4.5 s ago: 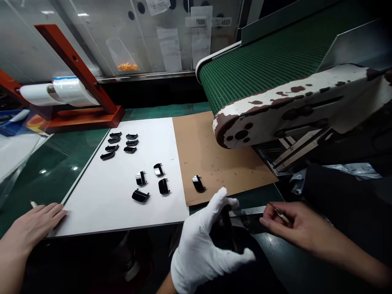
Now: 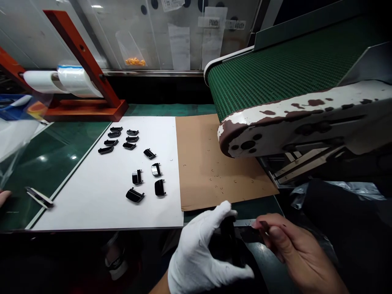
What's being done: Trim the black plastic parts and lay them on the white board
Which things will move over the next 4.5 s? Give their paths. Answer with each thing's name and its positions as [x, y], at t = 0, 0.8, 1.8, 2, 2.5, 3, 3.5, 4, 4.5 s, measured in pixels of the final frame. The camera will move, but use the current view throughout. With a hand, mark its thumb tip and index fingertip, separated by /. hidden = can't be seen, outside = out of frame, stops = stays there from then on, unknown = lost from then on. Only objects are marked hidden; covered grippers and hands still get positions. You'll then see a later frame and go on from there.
glossy black plastic part: [228, 240] [237, 253] [234, 251] [234, 251] [227, 245] [228, 246] [229, 243] stops
trimming knife with pale handle: [265, 228] [255, 240] [250, 241] [250, 241] [243, 240] [246, 233] [244, 234] [244, 236] [245, 238]
left hand: [260, 283]/[229, 204] [255, 284]/[231, 208] [255, 271]/[234, 211] [239, 242]/[228, 214] [254, 274]/[228, 208] [259, 280]/[231, 204] [252, 270]/[229, 202] [239, 261]/[225, 200] [248, 265]/[225, 204]
right hand: [271, 230]/[251, 231] outside/[251, 252] outside/[246, 247] outside/[245, 247] outside/[243, 248] outside/[241, 235] outside/[238, 230] outside/[243, 240] outside/[244, 242]

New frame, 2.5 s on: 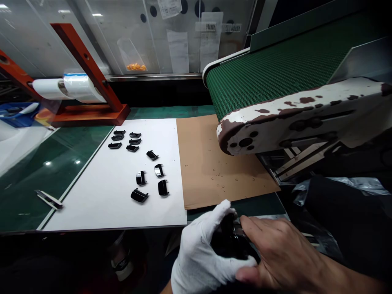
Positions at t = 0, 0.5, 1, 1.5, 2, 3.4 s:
trimming knife with pale handle: [244, 233] [246, 225] [245, 226] [245, 229] [246, 230] [275, 249]
left hand: [255, 263]/[228, 202] [259, 268]/[230, 198] [252, 260]/[229, 197] [241, 253]/[226, 195] [249, 256]/[226, 199] [248, 271]/[217, 198]
right hand: [240, 282]/[245, 241] [239, 287]/[242, 229] [239, 285]/[239, 224] [243, 283]/[244, 234] [243, 282]/[245, 236] [245, 263]/[239, 240]

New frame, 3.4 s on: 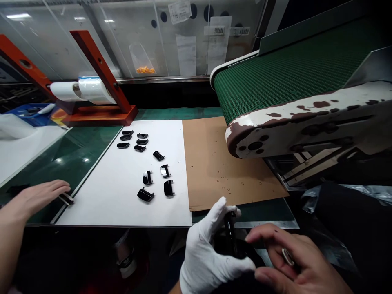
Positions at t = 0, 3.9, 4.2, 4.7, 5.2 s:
glossy black plastic part: [230, 236] [170, 157] stops
trimming knife with pale handle: [285, 256] hidden [296, 219] [286, 219] [285, 221]
glossy black plastic part: hidden hidden [238, 225] [229, 225] [228, 227]
glossy black plastic part: hidden hidden [283, 228] [274, 226] [273, 229]
curved black plastic sprue: hidden hidden [258, 226] [251, 229] [250, 230]

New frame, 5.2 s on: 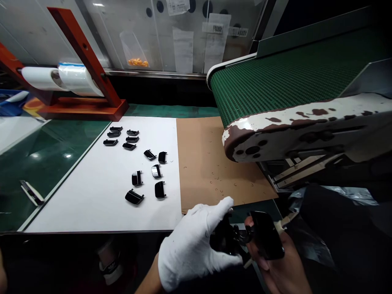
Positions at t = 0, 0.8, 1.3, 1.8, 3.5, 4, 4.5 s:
trimming knife with pale handle: [279, 226] [277, 224] [252, 220] [255, 219] [278, 233] [266, 231] [268, 235]
glossy black plastic part: [222, 234] [226, 245] [226, 251] [237, 258] [195, 196] stops
glossy black plastic part: [267, 235] [270, 243] [258, 245] [265, 246] [247, 224] [235, 240] [227, 237]
curved black plastic sprue: [244, 236] [248, 241] [241, 243] [248, 244] [268, 232] [252, 234] [239, 231]
left hand: [238, 260]/[234, 200] [241, 256]/[247, 209] [249, 271]/[223, 212] [193, 211]/[195, 196] [208, 190]/[205, 179] [260, 270]/[246, 204] [233, 240]/[234, 208]
right hand: [255, 227]/[244, 227] [253, 233]/[246, 241] [243, 241]/[238, 243] [246, 240]/[236, 250] [262, 227]/[256, 228] [248, 228]/[245, 240] [250, 222]/[236, 222]

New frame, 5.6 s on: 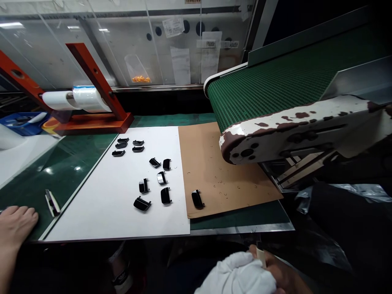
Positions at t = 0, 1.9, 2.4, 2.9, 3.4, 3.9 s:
trimming knife with pale handle: [261, 257] hidden [252, 241] [251, 242] stops
glossy black plastic part: hidden [226, 237] [234, 258] [234, 262] [236, 260] [236, 258]
left hand: [258, 283]/[266, 267] [252, 257]/[228, 202] [268, 293]/[232, 210] outside/[235, 214] outside/[238, 215] [269, 289]/[238, 216]

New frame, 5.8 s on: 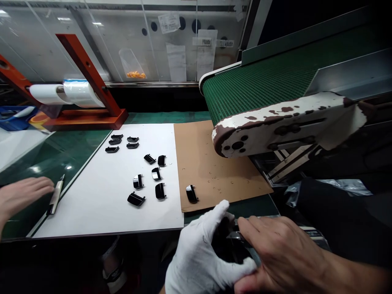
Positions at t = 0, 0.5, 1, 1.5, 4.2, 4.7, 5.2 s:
trimming knife with pale handle: [239, 237] [241, 244] [259, 221] [281, 230] [241, 227] [245, 237] [250, 250]
glossy black plastic part: [192, 194] [192, 194] [192, 194] [192, 194] [204, 212] [214, 227] [215, 233]
glossy black plastic part: [225, 241] [224, 235] [230, 235] [229, 236] [151, 212] stops
left hand: [251, 261]/[229, 203] [249, 255]/[226, 200] [265, 266]/[227, 195] [263, 265]/[225, 195] [217, 229]/[196, 183] [233, 253]/[209, 194] [235, 261]/[218, 196]
right hand: outside/[248, 244] [238, 286]/[248, 247] [277, 270]/[243, 226] [247, 236]/[251, 228] [224, 230]/[222, 223] unknown

